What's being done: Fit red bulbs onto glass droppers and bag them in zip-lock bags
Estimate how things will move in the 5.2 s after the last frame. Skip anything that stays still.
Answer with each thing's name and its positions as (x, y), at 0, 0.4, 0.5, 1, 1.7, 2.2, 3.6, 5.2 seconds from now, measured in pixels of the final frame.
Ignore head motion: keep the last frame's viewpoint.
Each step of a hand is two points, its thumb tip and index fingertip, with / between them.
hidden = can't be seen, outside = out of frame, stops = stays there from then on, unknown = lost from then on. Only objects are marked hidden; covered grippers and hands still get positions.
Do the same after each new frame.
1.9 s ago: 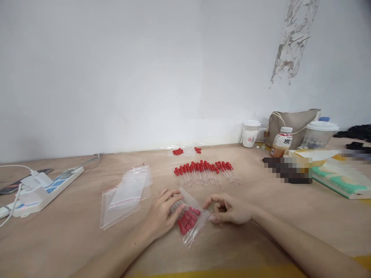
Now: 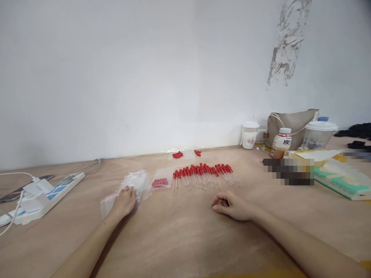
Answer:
clear zip-lock bag: (131, 188) (187, 207) (186, 212) (185, 214) (190, 218) (189, 208) (198, 208) (199, 210)
red-bulb glass dropper: hidden hidden hidden hidden hidden hidden (205, 205) (200, 212)
left hand: (135, 189)/(137, 187) (182, 222)/(185, 200) (177, 218)/(183, 198) (177, 225)/(188, 218) (185, 223)/(195, 210) (190, 228)/(197, 210) (190, 224)/(194, 202) (184, 222)/(192, 213)
right hand: (213, 208)/(214, 209) (214, 203)/(215, 206) (214, 203)/(215, 206) (214, 204)/(215, 206) (215, 193)/(215, 196) (199, 163)/(201, 163) (218, 204)/(219, 200) (218, 178)/(216, 172)

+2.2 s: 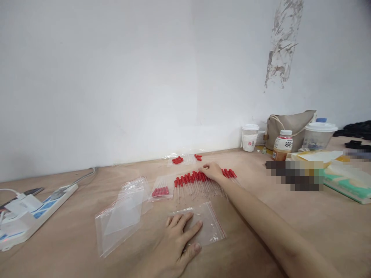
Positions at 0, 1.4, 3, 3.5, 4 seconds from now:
clear zip-lock bag: (198, 225) (208, 225) (210, 227) stops
red-bulb glass dropper: hidden (218, 223) (215, 235) stops
red-bulb glass dropper: hidden hidden hidden (227, 183) (234, 196)
left hand: (198, 246)/(204, 224) (198, 241)/(200, 213) (191, 239)/(199, 227) stops
right hand: (201, 169)/(203, 169) (227, 215)/(226, 210) (222, 184)/(220, 178) (226, 183)/(226, 179) (233, 191)/(241, 183)

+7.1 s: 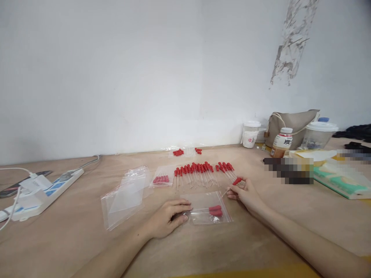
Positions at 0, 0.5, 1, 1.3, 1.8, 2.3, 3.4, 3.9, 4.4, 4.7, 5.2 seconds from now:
red-bulb glass dropper: (230, 188) (209, 202) (203, 203) (203, 203) (203, 203) (203, 203) hidden hidden hidden hidden hidden
red-bulb glass dropper: hidden hidden hidden hidden (225, 171) (224, 184) (202, 198) stops
red-bulb glass dropper: hidden hidden hidden hidden hidden hidden hidden hidden (229, 174) (227, 185) (228, 190)
right hand: (228, 186)/(236, 180) (221, 200)/(220, 198) (224, 188)/(223, 189) (220, 170)/(220, 170) (222, 167)/(224, 161) (226, 179)/(232, 178) (228, 174)/(227, 171) (225, 167)/(227, 162) (228, 167)/(231, 158) (227, 180)/(231, 172) (225, 186)/(231, 181)

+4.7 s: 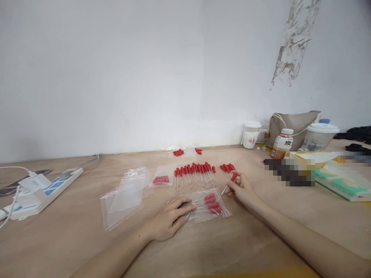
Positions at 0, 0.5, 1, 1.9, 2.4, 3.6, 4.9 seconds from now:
clear zip-lock bag: (206, 205) (204, 205) (204, 205) (207, 208) (205, 190) (164, 176) (164, 176)
clear zip-lock bag: hidden hidden (126, 193) (126, 193) (126, 193) (128, 192) (200, 210)
red-bulb glass dropper: (228, 186) (228, 191) (213, 198) hidden hidden hidden hidden
right hand: (227, 181)/(231, 173) (226, 186)/(232, 182) (220, 196)/(218, 192) (213, 198)/(218, 203) (218, 187)/(211, 185) (217, 205)/(209, 198) (230, 172)/(230, 168)

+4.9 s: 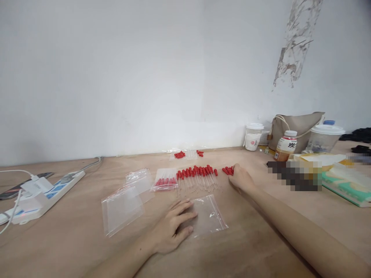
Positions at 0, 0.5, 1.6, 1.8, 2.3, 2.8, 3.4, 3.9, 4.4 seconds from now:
red-bulb glass dropper: (235, 173) (230, 188) (218, 207) (208, 211) (206, 213) stops
red-bulb glass dropper: hidden hidden (238, 178) (238, 178) (238, 178) (238, 175) (237, 176) (240, 175) (229, 190)
left hand: (191, 228)/(199, 214) (195, 227)/(200, 207) (197, 226)/(202, 204) (197, 225)/(201, 204) (189, 226)/(194, 208) (190, 225)/(197, 212) (190, 224)/(197, 212) (190, 224)/(197, 212) (189, 224)/(196, 207)
right hand: (232, 175)/(232, 171) (231, 180)/(235, 175) (224, 209)/(226, 206) (217, 213)/(218, 209) (216, 209)/(213, 211) (235, 173)/(239, 176) (234, 175)/(235, 176) (238, 172)/(240, 165) (230, 185)/(231, 183)

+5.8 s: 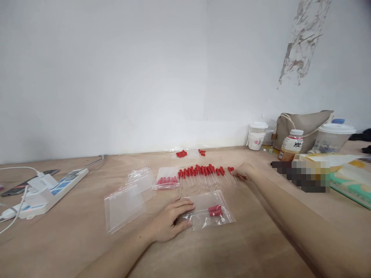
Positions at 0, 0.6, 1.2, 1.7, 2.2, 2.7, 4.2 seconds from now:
red-bulb glass dropper: (236, 175) (238, 187) (213, 204) (206, 207) (206, 207) (206, 207) hidden
red-bulb glass dropper: (232, 175) (232, 175) (232, 175) (232, 175) (233, 174) (237, 187) (206, 206)
right hand: (232, 172)/(237, 172) (237, 180)/(241, 175) (225, 201)/(225, 198) (233, 186)/(230, 186) (230, 172)/(234, 166) (234, 183)/(242, 176) (225, 178)/(227, 177)

